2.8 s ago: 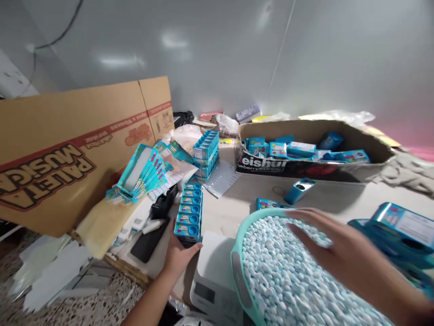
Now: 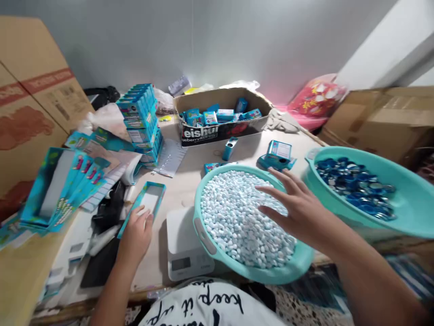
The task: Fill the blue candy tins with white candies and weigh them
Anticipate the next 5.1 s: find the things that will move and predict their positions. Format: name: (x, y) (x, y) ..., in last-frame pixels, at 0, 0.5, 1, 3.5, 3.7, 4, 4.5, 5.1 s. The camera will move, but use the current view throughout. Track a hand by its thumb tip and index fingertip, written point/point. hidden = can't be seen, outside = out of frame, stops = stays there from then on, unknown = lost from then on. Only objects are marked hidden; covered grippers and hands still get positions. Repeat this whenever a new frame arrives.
blue candy tin: (212, 168) (212, 168) (188, 176) (222, 199) (221, 203) (224, 202) (229, 204) (232, 204)
handful of white candies: hidden hidden hidden (256, 174) (259, 175) (264, 159) (267, 166) (265, 167)
left hand: (151, 216)/(155, 215) (219, 161)/(215, 157) (196, 172)/(185, 161) (226, 204)/(210, 186) (227, 211)/(221, 195) (231, 209)/(226, 197) (231, 206)/(230, 194) (231, 207)/(231, 190)
right hand: (262, 203)/(256, 189) (263, 152)/(265, 149) (250, 216)/(242, 191) (258, 153)/(249, 157) (259, 155)/(254, 160) (264, 139)/(264, 142) (268, 143)/(266, 149) (270, 148)/(268, 152)

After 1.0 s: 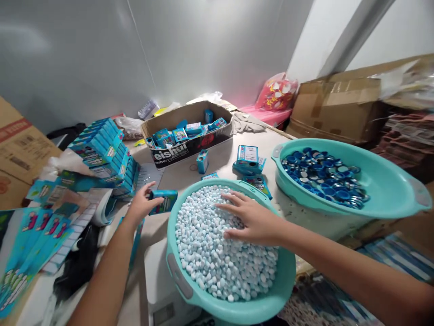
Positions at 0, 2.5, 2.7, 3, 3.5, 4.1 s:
blue candy tin: (163, 201) (195, 222) (195, 225) (197, 224) (202, 226) (205, 226)
handful of white candies: hidden (221, 188) (222, 188) (216, 175) (218, 184) (210, 187)
left hand: (164, 197)/(154, 188) (190, 232)/(173, 213) (194, 238)/(185, 221) (196, 235)/(190, 223) (195, 233)/(194, 218) (196, 234)/(192, 215)
right hand: (221, 236)/(214, 207) (217, 166)/(211, 171) (217, 169)/(214, 174) (212, 156)/(210, 159) (212, 161)/(213, 167) (205, 170)/(210, 171)

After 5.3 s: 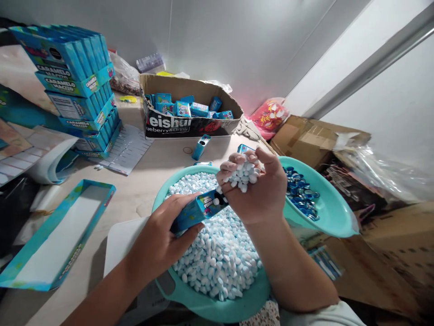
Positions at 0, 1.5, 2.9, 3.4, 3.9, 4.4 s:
handful of white candies: (243, 174) (239, 175) (234, 167) (227, 172) (225, 175) hidden
right hand: (260, 148)/(256, 163) (252, 148)/(243, 160) (250, 150)/(228, 157) (242, 147)/(217, 143) (248, 147)/(219, 146) (260, 141)/(223, 157)

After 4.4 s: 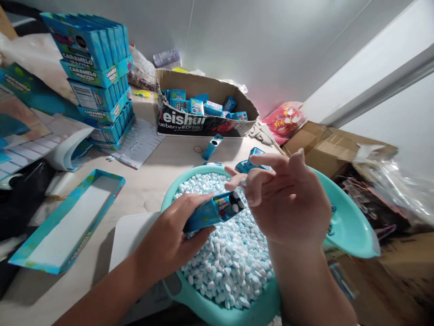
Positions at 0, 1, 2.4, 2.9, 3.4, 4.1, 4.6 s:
pinch of white candies: hidden hidden hidden hidden hidden (244, 180) (241, 191)
left hand: (210, 223)/(215, 199) (209, 222)/(216, 198) (207, 218)/(209, 198) (206, 218)/(207, 199) (206, 218)/(206, 201) (206, 219)/(207, 198) (207, 218)/(208, 198)
right hand: (299, 145)/(252, 159) (279, 157)/(240, 170) (230, 194)/(221, 197) (221, 204)/(210, 188) (227, 200)/(225, 203) (236, 181)/(232, 178) (237, 191)/(230, 190)

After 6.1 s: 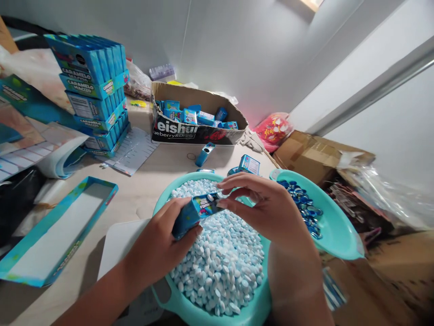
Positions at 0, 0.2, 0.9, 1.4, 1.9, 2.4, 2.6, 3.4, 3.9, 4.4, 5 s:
blue candy tin: (197, 213) (199, 212) (196, 207) (194, 203) (119, 198) (130, 225) stops
pinch of white candies: hidden hidden hidden hidden hidden hidden hidden (199, 196) (163, 212) (137, 214) (135, 212)
left hand: (195, 221)/(195, 202) (197, 221)/(196, 201) (196, 222)/(191, 200) (199, 222)/(191, 200) (123, 214)/(115, 191) (57, 247)/(107, 192) (8, 204)/(77, 190) outside/(68, 199) (69, 210)/(106, 197) (78, 199)/(91, 186) (71, 194)/(86, 190)
right hand: (218, 198)/(219, 191) (224, 191)/(221, 192) (219, 196)/(218, 198) (220, 199)/(213, 197) (200, 196)/(196, 190) (192, 213)/(188, 191) (194, 215)/(191, 197) (201, 195)/(201, 192) (165, 213)/(159, 209) (133, 222)/(127, 222) (132, 222)/(126, 219)

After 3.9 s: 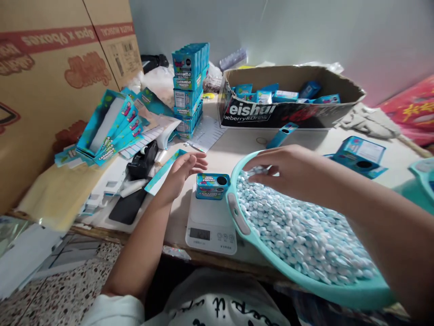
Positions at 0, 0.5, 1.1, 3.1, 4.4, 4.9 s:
pinch of white candies: (247, 175) (225, 172) (223, 171) hidden hidden hidden
left hand: (195, 154)/(204, 157) (195, 151)/(195, 149) (192, 147)/(195, 149) (224, 171)/(221, 179) (216, 164)/(211, 176) (217, 169)/(215, 181)
right hand: (250, 175)/(242, 174) (221, 178)/(217, 177) (220, 178)/(215, 176) unknown

